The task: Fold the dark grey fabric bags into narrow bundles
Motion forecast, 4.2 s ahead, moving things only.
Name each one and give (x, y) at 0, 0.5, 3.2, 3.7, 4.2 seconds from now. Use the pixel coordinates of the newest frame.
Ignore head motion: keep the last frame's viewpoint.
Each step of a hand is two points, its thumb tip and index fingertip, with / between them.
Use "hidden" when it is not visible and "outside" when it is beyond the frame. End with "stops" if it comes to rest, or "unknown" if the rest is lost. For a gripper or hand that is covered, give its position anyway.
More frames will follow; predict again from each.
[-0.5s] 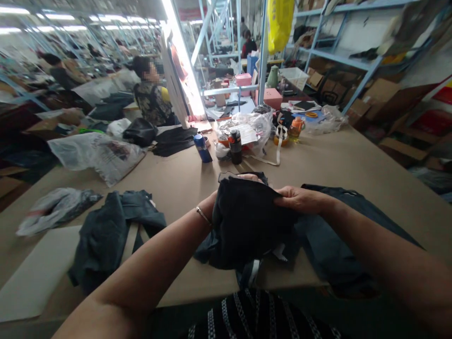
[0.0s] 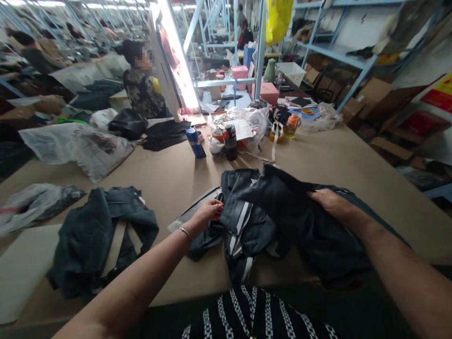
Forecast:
dark grey fabric bag: (300, 207) (347, 232) (347, 232) hidden hidden
dark grey fabric bag: (249, 226) (254, 217) (252, 248) (300, 225) (324, 214)
dark grey fabric bag: (203, 231) (203, 231) (203, 231) (203, 231) (190, 234)
left hand: (225, 206)/(223, 207) (236, 218)/(233, 218) (244, 200)/(241, 200) (199, 200)/(200, 199) (187, 224)/(187, 222)
right hand: (304, 195)/(303, 202) (394, 210)/(397, 212) (261, 204)/(262, 207) unknown

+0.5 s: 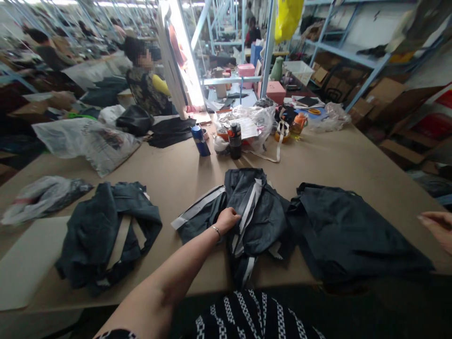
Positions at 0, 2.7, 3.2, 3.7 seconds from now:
dark grey fabric bag: (258, 217) (257, 248) (306, 227) (331, 216)
dark grey fabric bag: (201, 217) (201, 217) (201, 217) (193, 230)
left hand: (239, 217)/(236, 216) (250, 199)/(247, 199) (203, 197)/(204, 195) (190, 220)/(191, 218)
right hand: (407, 216)/(409, 218) (267, 203)/(268, 207) unknown

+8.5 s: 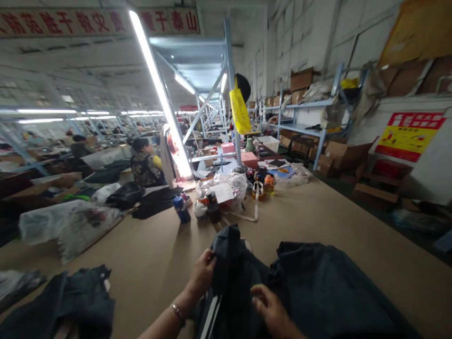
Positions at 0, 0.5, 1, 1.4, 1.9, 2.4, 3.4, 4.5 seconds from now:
dark grey fabric bag: (234, 268) (262, 296) (250, 304) (229, 293) (220, 276) (352, 306) (339, 313) (339, 313)
dark grey fabric bag: hidden (219, 280) (219, 280) (224, 284) (230, 288) (236, 293) (238, 298) (220, 315)
left hand: (217, 255)/(217, 257) (233, 323)/(233, 328) (235, 301)/(237, 297) (210, 299)/(214, 279) (241, 320)/(243, 291) (215, 321)/(216, 319) (213, 308)/(213, 300) (215, 303)/(212, 301)
right hand: (252, 297)/(250, 289) (267, 284)/(261, 286) (264, 282)/(260, 280) (265, 268)/(273, 250) (227, 290)/(232, 275) (363, 252)/(369, 240) (278, 292)/(277, 286) (218, 302)/(224, 305)

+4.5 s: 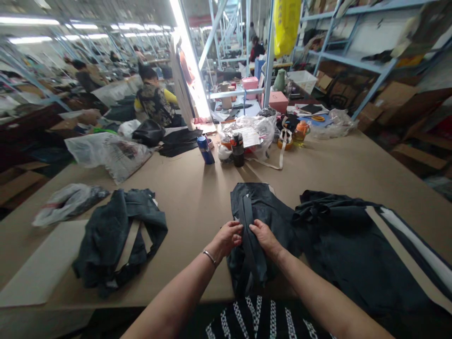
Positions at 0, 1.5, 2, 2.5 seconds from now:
dark grey fabric bag: (251, 235) (279, 247) (282, 242) (361, 254)
left hand: (245, 227)/(241, 226) (242, 197)/(242, 199) unknown
right hand: (250, 228)/(253, 230) (277, 251)/(271, 252) (312, 206)/(298, 206) (376, 231)/(372, 220)

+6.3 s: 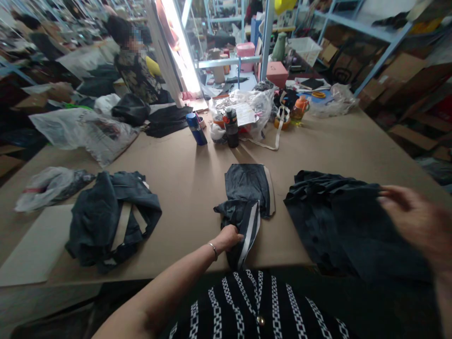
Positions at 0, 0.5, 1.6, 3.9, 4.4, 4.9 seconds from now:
dark grey fabric bag: (353, 226) (374, 244) (374, 244) (374, 244) (374, 244) hidden
dark grey fabric bag: (240, 226) (239, 227) (243, 229) (253, 202) (244, 219) (401, 216)
left hand: (242, 239)/(238, 241) (244, 234)/(244, 235) (242, 215)/(241, 211) (203, 176)/(212, 184) unknown
right hand: (376, 209)/(380, 190) (244, 229)/(252, 217) (239, 217)/(238, 206) (270, 221)/(278, 223) (269, 186)/(261, 191) outside

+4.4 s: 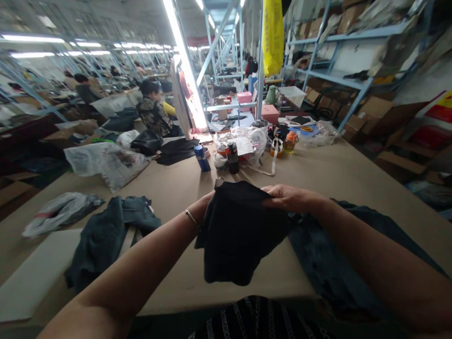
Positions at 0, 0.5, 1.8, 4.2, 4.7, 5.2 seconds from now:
dark grey fabric bag: (242, 231) (388, 237) (363, 249) stops
dark grey fabric bag: (251, 207) (251, 207) (255, 235) (233, 255) (261, 246) hidden
right hand: (262, 206)/(257, 211) (433, 209)/(430, 196) unknown

